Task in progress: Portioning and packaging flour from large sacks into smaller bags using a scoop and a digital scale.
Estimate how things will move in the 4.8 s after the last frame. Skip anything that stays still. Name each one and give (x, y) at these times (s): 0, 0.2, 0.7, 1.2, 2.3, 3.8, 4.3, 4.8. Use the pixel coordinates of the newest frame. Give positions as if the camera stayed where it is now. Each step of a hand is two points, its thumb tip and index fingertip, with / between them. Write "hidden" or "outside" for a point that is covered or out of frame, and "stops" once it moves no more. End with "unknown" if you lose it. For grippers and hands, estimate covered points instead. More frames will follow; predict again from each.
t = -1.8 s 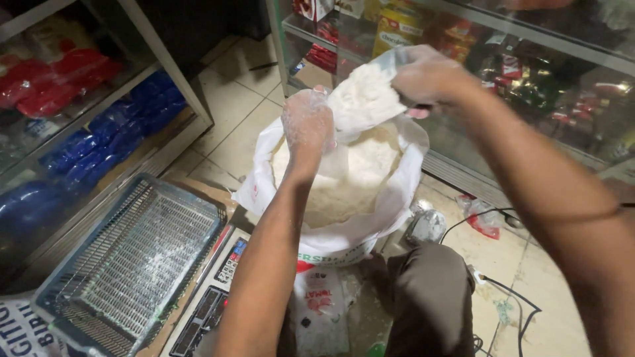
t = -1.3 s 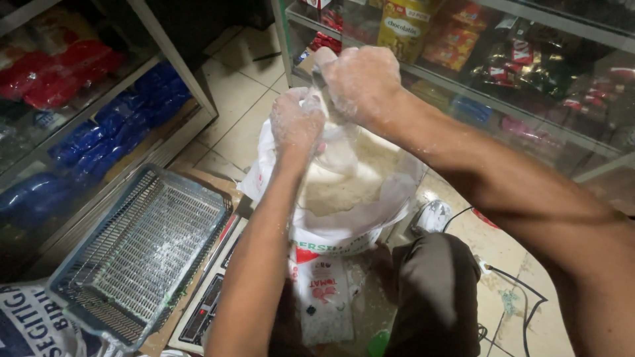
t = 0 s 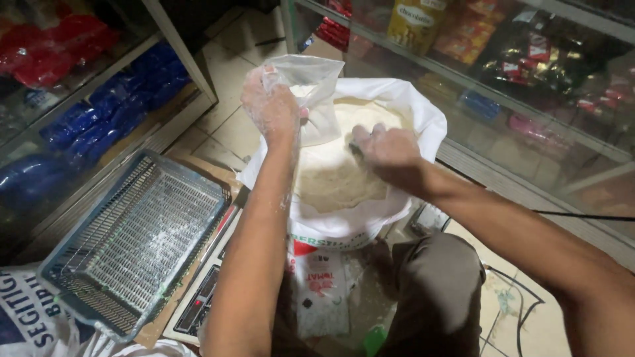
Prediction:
metal flour scoop: (357, 151) (355, 145) (344, 159) (368, 138) (340, 150) (340, 47) (355, 157) (333, 150)
left hand: (269, 83)/(278, 70) (267, 71)/(278, 71) (276, 81)/(288, 77) (278, 78)/(290, 78) (290, 78)/(302, 89) (279, 86)/(292, 94) (276, 85)/(292, 80) (282, 95)/(295, 79)
right hand: (353, 138)/(370, 138) (347, 139)/(356, 129) (344, 153)/(351, 156) (371, 151)/(378, 121) (359, 162)/(351, 156) (374, 59)/(355, 13) (364, 163)/(367, 152) (350, 152)/(348, 146)

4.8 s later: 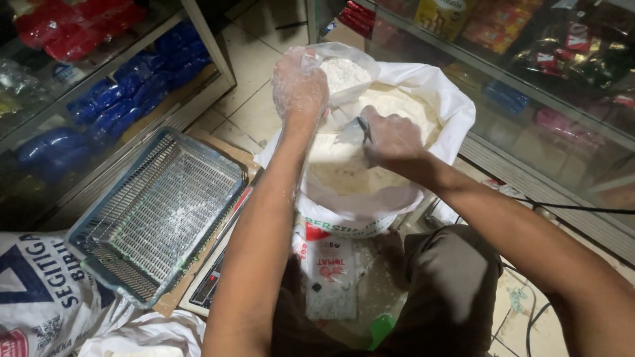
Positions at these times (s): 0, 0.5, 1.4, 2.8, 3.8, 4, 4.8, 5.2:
metal flour scoop: (352, 134) (345, 143) (418, 87) (357, 143) (373, 138) (363, 144) (387, 127) (396, 42)
left hand: (305, 74)/(318, 58) (304, 63)/(319, 60) (312, 62)/(327, 69) (300, 77)/(319, 74) (302, 64)/(322, 73) (304, 70)/(325, 75) (310, 62)/(323, 79) (312, 56)/(328, 70)
right hand: (370, 136)/(368, 130) (358, 151)/(352, 137) (447, 89)/(443, 63) (356, 143)/(360, 139) (381, 154)/(386, 126) (371, 159)/(374, 151) (416, 125)/(410, 109) (437, 45)/(438, 15)

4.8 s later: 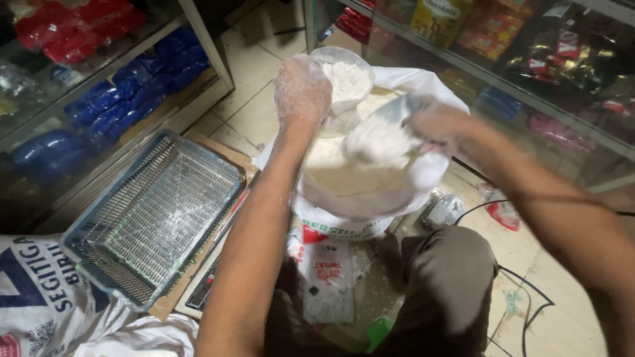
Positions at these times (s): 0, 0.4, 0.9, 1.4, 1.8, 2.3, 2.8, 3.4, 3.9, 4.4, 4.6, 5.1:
metal flour scoop: (385, 131) (397, 48) (340, 43) (409, 91) (430, 142) stops
small clear plastic bag of flour: (345, 89) (340, 97) (339, 97) (342, 89) (343, 87) (343, 89) (340, 89) (341, 92) (353, 94) (365, 87) (367, 90) (376, 72)
left hand: (309, 67)/(322, 85) (312, 62)/(327, 76) (308, 73)/(316, 65) (304, 78)/(319, 78) (310, 75)/(319, 75) (306, 88)/(317, 92) (303, 74)/(312, 81) (302, 70)/(317, 75) (307, 52)/(324, 53) (336, 141)/(346, 133) (339, 138)/(347, 106) (347, 107)/(341, 102)
right hand: (413, 129)/(407, 114) (432, 52)/(434, 24) (358, 60)/(348, 19) (417, 97)/(426, 60) (393, 87)/(390, 90) (381, 64)/(386, 76) (368, 81)/(369, 79) (377, 80)/(378, 82) (368, 60)/(393, 73) (386, 37)/(411, 49) (385, 38)/(412, 54) (397, 23)/(428, 43)

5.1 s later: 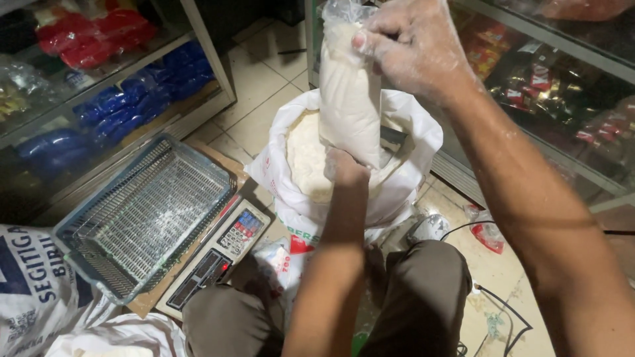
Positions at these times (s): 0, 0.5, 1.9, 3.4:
small clear plastic bag of flour: (350, 89) (353, 91) (346, 79) (358, 75)
left hand: (327, 120)/(324, 116) (301, 141)/(302, 129) (311, 131)/(332, 117) (316, 120)/(331, 108)
right hand: (362, 48)/(386, 66) (361, 33)/(371, 52) (367, 10)/(385, 41) (374, 11)/(384, 38)

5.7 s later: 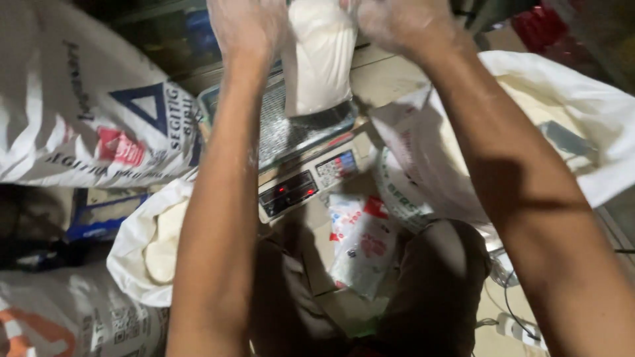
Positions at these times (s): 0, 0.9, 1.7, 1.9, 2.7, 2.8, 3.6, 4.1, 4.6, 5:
metal flour scoop: (566, 145) (566, 145) (566, 145) (566, 145) (566, 145) (566, 145) (527, 139) (547, 101) (556, 108) (546, 109)
small clear plastic bag of flour: (319, 55) (279, 118) (281, 123) (279, 122) (272, 122) stops
left hand: outside/(261, 23) (248, 103)/(251, 106) (265, 130)/(250, 112) (259, 113)/(248, 114) (303, 88)/(302, 87) (339, 95)/(339, 92) (513, 136)/(509, 137) (556, 69)/(547, 73) (517, 107)/(534, 101) (518, 94)/(521, 86)

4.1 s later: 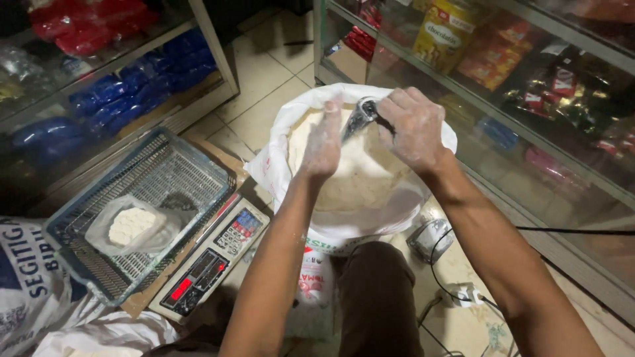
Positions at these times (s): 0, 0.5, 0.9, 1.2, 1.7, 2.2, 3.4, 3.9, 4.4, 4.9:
metal flour scoop: (360, 119) (372, 121) (364, 125) (328, 125) (126, 194) (129, 213) (130, 213) (148, 208) (150, 205) (163, 179)
small clear plastic bag of flour: (132, 226) (132, 226) (132, 226) (132, 226) (132, 226) (132, 226) (135, 231) (144, 229) (127, 230) (127, 230)
left hand: (337, 104)/(346, 100) (341, 132)/(353, 121) (338, 121)/(338, 112) (280, 133)/(282, 124) (61, 253)/(44, 246) (129, 242)/(126, 234) (137, 217)/(139, 222) (118, 222)/(127, 218) (79, 236)/(87, 228) (79, 222)/(74, 213)
right hand: (378, 120)/(385, 119) (388, 118)/(400, 115) (387, 116)/(392, 124) (350, 126)/(358, 120) (164, 174)/(152, 164) (143, 190)/(148, 174) (138, 193)/(147, 179) (168, 188)/(177, 182) (177, 183)/(182, 178) (196, 165)/(198, 160)

